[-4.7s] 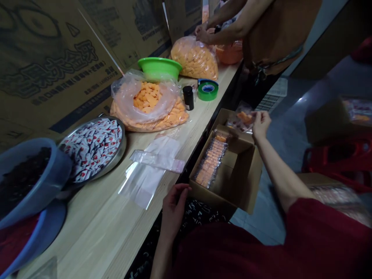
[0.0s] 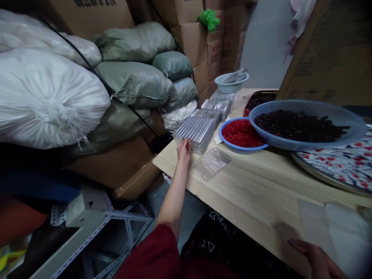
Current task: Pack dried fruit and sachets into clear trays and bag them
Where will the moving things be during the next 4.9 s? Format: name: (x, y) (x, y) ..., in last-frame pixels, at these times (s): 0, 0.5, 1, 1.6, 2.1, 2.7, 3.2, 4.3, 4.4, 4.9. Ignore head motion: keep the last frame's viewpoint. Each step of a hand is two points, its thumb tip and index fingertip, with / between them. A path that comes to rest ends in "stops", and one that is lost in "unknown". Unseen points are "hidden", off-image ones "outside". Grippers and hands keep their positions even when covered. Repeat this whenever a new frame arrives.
clear compartment tray: hidden hidden (191, 151) (252, 196) (258, 194) stops
left hand: (188, 137)/(187, 140) (188, 137)/(187, 140) (183, 156)/(184, 159) (239, 198)/(236, 197) (253, 203)/(257, 189) (240, 168)/(245, 163) (245, 137)/(244, 136) unknown

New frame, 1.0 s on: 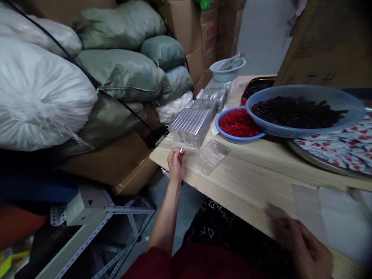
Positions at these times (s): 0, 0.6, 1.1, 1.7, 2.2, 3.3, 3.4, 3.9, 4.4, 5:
clear compartment tray: (187, 144) (253, 185) (261, 183) (265, 183) stops
red and dark dried fruit pieces: hidden hidden hidden hidden hidden hidden hidden (291, 175) (279, 180) (279, 178)
left hand: (179, 150)/(180, 153) (236, 188)/(233, 187) (250, 192)/(253, 178) (237, 159)/(242, 154) (242, 127)/(240, 126) unknown
right hand: (285, 222)/(279, 221) (275, 197)/(278, 185) (325, 207)/(319, 197) (314, 142)/(312, 140) (313, 199)/(309, 190) (296, 216)/(293, 206) (296, 216)/(292, 206) (299, 216)/(294, 207) (296, 213)/(290, 202) (288, 206)/(284, 196)

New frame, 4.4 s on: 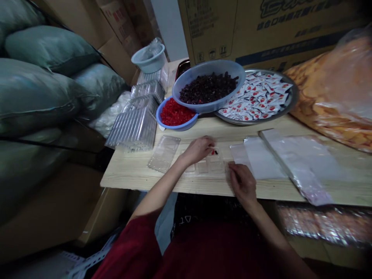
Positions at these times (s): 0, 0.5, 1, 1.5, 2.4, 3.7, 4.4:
dark and red dried fruit pieces: hidden hidden (194, 88) (194, 79) (223, 162) stops
left hand: (211, 147)/(213, 148) (184, 118)/(181, 117) (192, 88)/(191, 88) (197, 85)/(197, 87) (185, 119)/(181, 110) (226, 177)/(226, 176) (218, 172)/(226, 167)
right hand: (232, 172)/(227, 165) (227, 169)/(223, 162) (231, 175)/(229, 168) (233, 174)/(230, 169) (221, 177)/(216, 167) (229, 185)/(225, 180) (265, 130)/(263, 126)

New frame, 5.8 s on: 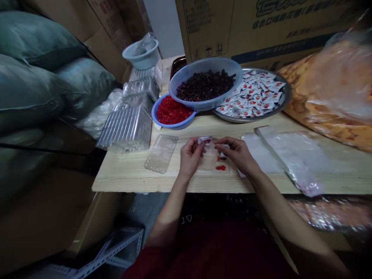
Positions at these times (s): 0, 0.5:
white and red sachet: (203, 141) (208, 150)
white and red sachet: (209, 140) (224, 160)
left hand: (205, 142)/(205, 141) (211, 148)/(211, 141)
right hand: (216, 147)/(215, 146) (223, 157)/(220, 149)

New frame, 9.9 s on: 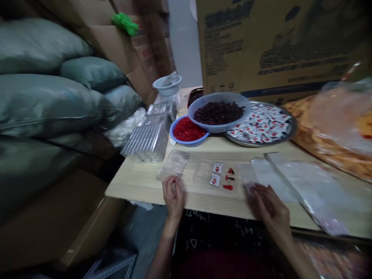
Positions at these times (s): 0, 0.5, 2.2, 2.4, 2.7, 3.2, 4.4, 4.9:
clear plastic tray lid: hidden (149, 156) hidden (217, 177) (219, 176) (215, 175) (218, 179) (218, 179)
left hand: (176, 183)/(177, 178) (140, 155)/(141, 158) unknown
right hand: (256, 197)/(253, 191) (243, 204)/(242, 199) (240, 193)/(241, 193) (246, 196)/(242, 192) (245, 197)/(241, 191) (244, 196)/(242, 187) unknown

